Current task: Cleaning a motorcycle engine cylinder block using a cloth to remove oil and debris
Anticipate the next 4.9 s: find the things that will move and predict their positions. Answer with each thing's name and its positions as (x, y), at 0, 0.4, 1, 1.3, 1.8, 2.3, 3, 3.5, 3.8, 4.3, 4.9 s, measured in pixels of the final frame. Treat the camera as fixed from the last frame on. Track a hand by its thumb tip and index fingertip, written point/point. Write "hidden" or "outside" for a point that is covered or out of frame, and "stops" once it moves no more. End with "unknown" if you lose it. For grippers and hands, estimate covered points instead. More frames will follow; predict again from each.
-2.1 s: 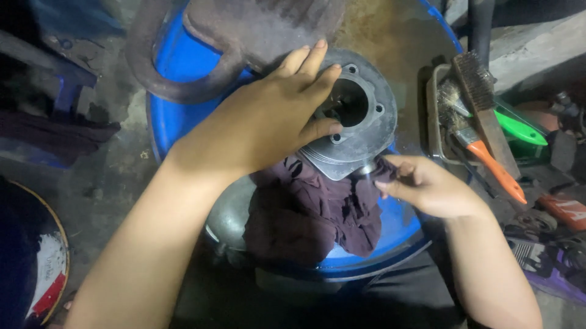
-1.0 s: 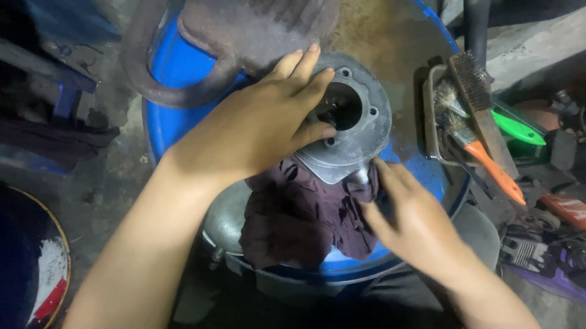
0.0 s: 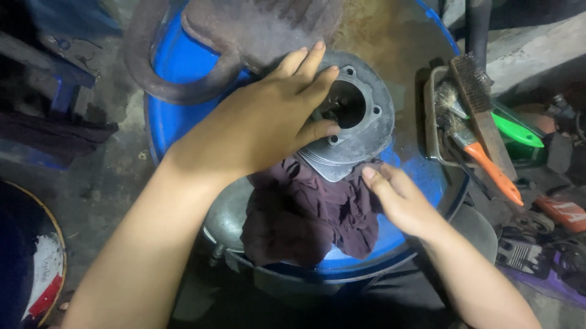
right hand: (364, 169)/(371, 195) (359, 169)/(362, 183) (350, 182)/(377, 181) (353, 188)/(378, 182) (413, 155)/(416, 174) (376, 185)/(373, 182) (395, 169)/(389, 166) (368, 190)/(371, 176) (368, 195)/(364, 176) (352, 183)/(378, 184) (355, 186)/(343, 181)

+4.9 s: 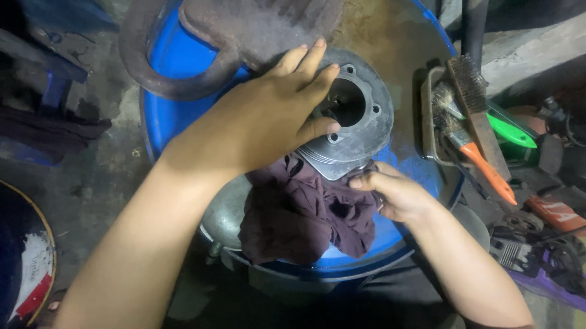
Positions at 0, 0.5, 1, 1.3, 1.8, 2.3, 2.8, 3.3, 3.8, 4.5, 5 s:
right hand: (354, 184)/(341, 179) (348, 186)/(354, 190) (347, 188)/(380, 173) (347, 207)/(371, 215) (396, 194)/(376, 173) (365, 180)/(363, 178) (360, 168)/(367, 189) (363, 177)/(365, 186) (364, 186)/(368, 193) (364, 178)/(377, 196) (370, 202)/(379, 183)

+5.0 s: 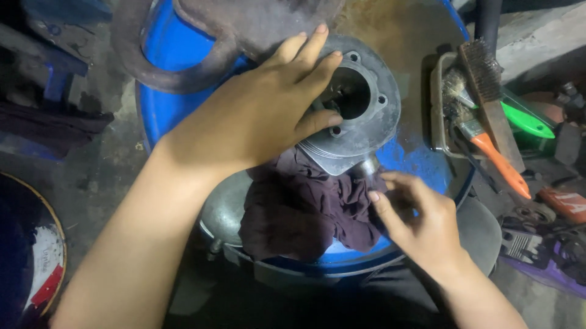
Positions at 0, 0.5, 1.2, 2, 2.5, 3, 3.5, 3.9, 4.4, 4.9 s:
left hand: (335, 120)/(335, 54) (337, 119)/(336, 52) (333, 118)/(335, 55) (334, 115)/(327, 57) (333, 117)/(326, 58) (333, 117)/(328, 58) (334, 116)/(320, 54) stops
right hand: (373, 199)/(382, 178) (358, 199)/(369, 168) (372, 185)/(375, 191) (365, 169)/(362, 186) (363, 184)/(381, 203) (365, 191)/(366, 188) (369, 173)/(371, 176) (377, 171)/(391, 184) (381, 175)/(380, 170) (377, 201)/(379, 211)

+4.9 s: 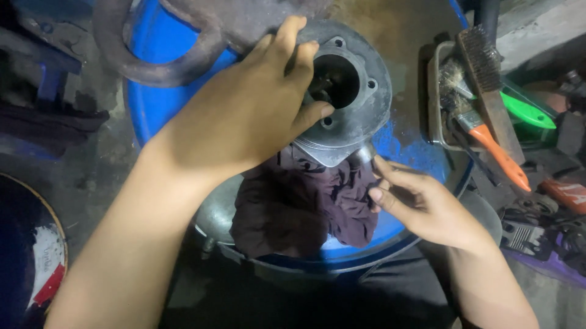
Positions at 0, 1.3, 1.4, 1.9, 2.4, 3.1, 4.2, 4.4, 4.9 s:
right hand: (371, 197)/(375, 207) (360, 213)/(372, 192) (374, 185)/(404, 171) (364, 173)/(393, 157) (384, 182)/(411, 154) (384, 216)/(383, 213) (356, 172)/(378, 140) (363, 162)/(386, 145) (388, 157)/(404, 147)

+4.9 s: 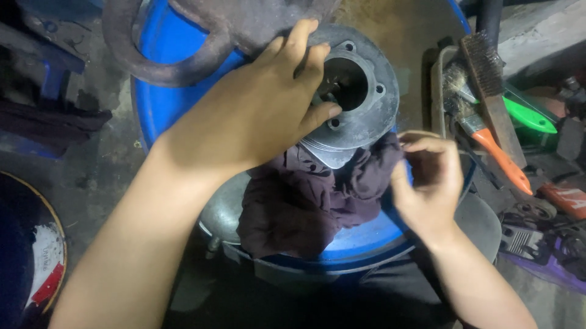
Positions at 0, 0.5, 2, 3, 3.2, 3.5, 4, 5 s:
right hand: (394, 159)/(410, 150) (362, 172)/(371, 154) (352, 172)/(388, 174) (347, 171)/(388, 164) (348, 174)/(389, 162) (356, 178)/(381, 179) (367, 173)/(381, 190) (360, 167)/(374, 184)

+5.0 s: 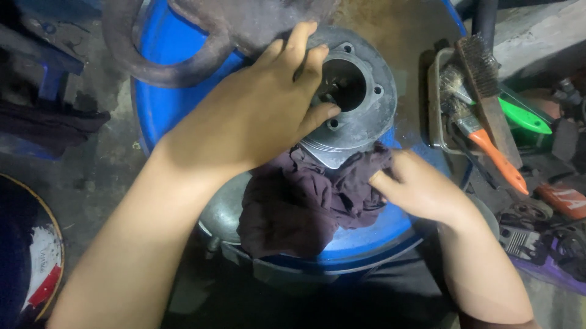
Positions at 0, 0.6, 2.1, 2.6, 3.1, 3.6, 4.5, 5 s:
right hand: (360, 167)/(374, 184) (381, 176)/(383, 168) (358, 171)/(348, 174) (358, 173)/(355, 170) (343, 171)/(385, 157) (357, 172)/(369, 168) (347, 165)/(368, 171) (345, 166)/(335, 160)

